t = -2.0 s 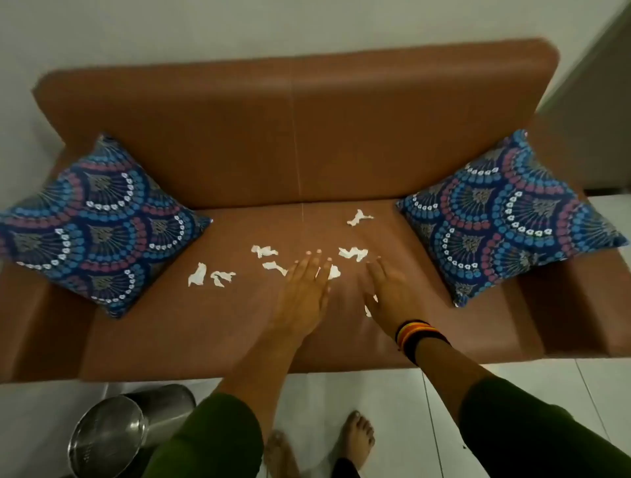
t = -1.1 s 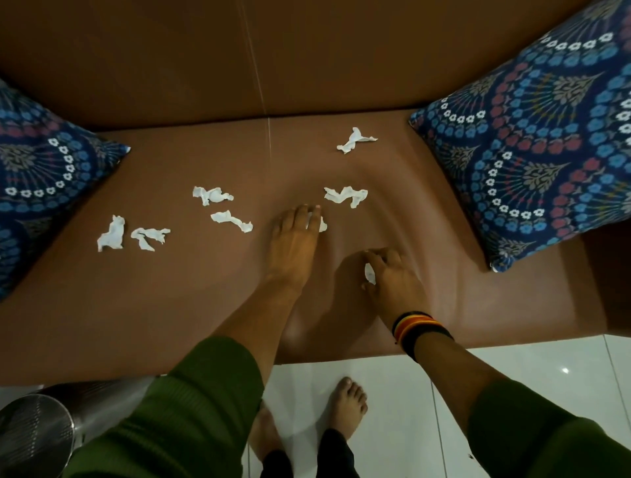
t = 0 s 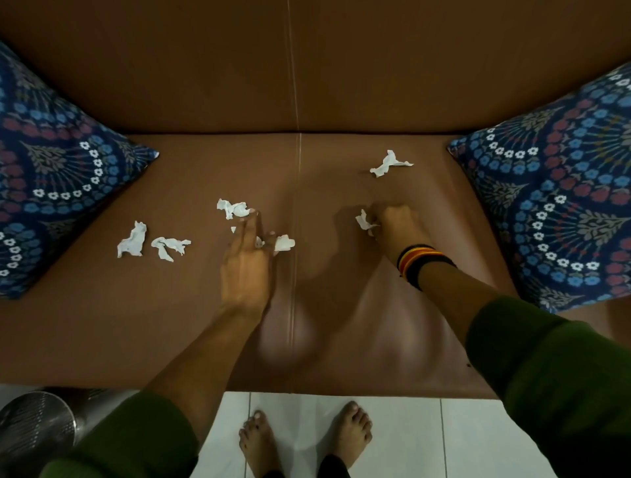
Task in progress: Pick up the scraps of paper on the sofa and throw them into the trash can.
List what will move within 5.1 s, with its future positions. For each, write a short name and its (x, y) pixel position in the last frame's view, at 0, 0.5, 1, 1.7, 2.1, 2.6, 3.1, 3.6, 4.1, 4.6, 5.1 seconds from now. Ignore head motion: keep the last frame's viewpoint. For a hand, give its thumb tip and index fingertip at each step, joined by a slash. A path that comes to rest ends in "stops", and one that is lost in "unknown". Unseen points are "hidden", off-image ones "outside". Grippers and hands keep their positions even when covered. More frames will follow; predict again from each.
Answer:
white paper scrap: (133, 240) (133, 240) (133, 240) (133, 240) (133, 240) (133, 240) (133, 240) (133, 240) (133, 240) (133, 240) (131, 260)
white paper scrap: (170, 246) (170, 246) (170, 246) (170, 246) (170, 246) (170, 246) (170, 246) (170, 246) (170, 246) (170, 246) (156, 258)
white paper scrap: (234, 209) (234, 209) (234, 209) (234, 209) (234, 209) (234, 209) (234, 209) (255, 212) hidden hidden hidden
white paper scrap: (284, 243) (271, 247) (252, 268) outside outside hidden hidden hidden hidden hidden hidden
white paper scrap: (365, 221) (340, 229) (322, 259) (20, 434) hidden hidden hidden hidden hidden hidden hidden
white paper scrap: (389, 164) (389, 164) (389, 164) (389, 164) (389, 164) (389, 164) (389, 164) (383, 163) (367, 184) (198, 248) hidden
left hand: (271, 242)/(265, 222) (250, 253)/(264, 240) (251, 269)/(257, 263) outside outside/(1, 476) (2, 464)/outside (153, 314)/(128, 283) (246, 207)/(236, 171) (245, 231)/(258, 230) (114, 265)/(117, 252) (109, 274)/(122, 272)
right hand: (379, 227)/(373, 217) (363, 236)/(351, 240) (335, 264)/(326, 260) (54, 427)/(46, 429) (23, 452)/(18, 454) (23, 444)/outside (197, 285)/(181, 242) (377, 181)/(372, 150) (378, 183)/(375, 181) (205, 244)/(190, 229) (164, 261)/(165, 257)

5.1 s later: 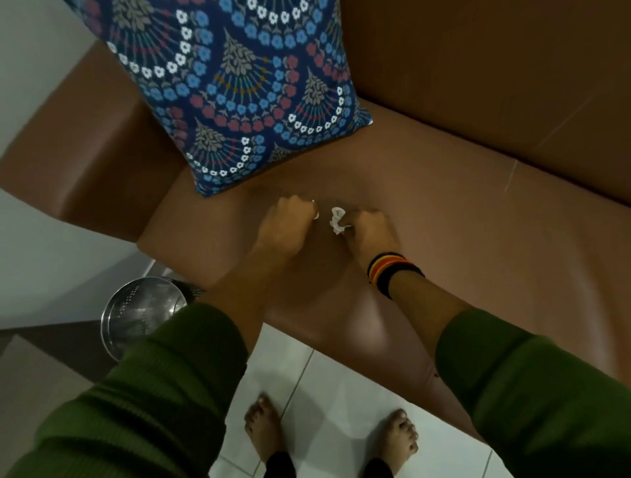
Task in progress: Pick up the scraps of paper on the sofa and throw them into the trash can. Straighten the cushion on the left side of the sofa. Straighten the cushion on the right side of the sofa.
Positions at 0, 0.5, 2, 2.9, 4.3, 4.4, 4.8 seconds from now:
blue patterned cushion: (237, 79) (237, 79) (237, 79) (250, 52) (387, 104) stops
white paper scrap: (315, 210) (152, 312) hidden hidden hidden hidden hidden
white paper scrap: (338, 218) (177, 285) hidden hidden hidden hidden hidden
left hand: (302, 215)/(308, 218) (130, 319)/(140, 308) (198, 123)/(132, 72) (200, 39)/(175, 45) outside outside outside
right hand: (352, 225)/(347, 221) (186, 299)/(180, 294) (298, 133)/(327, 67) outside outside outside outside

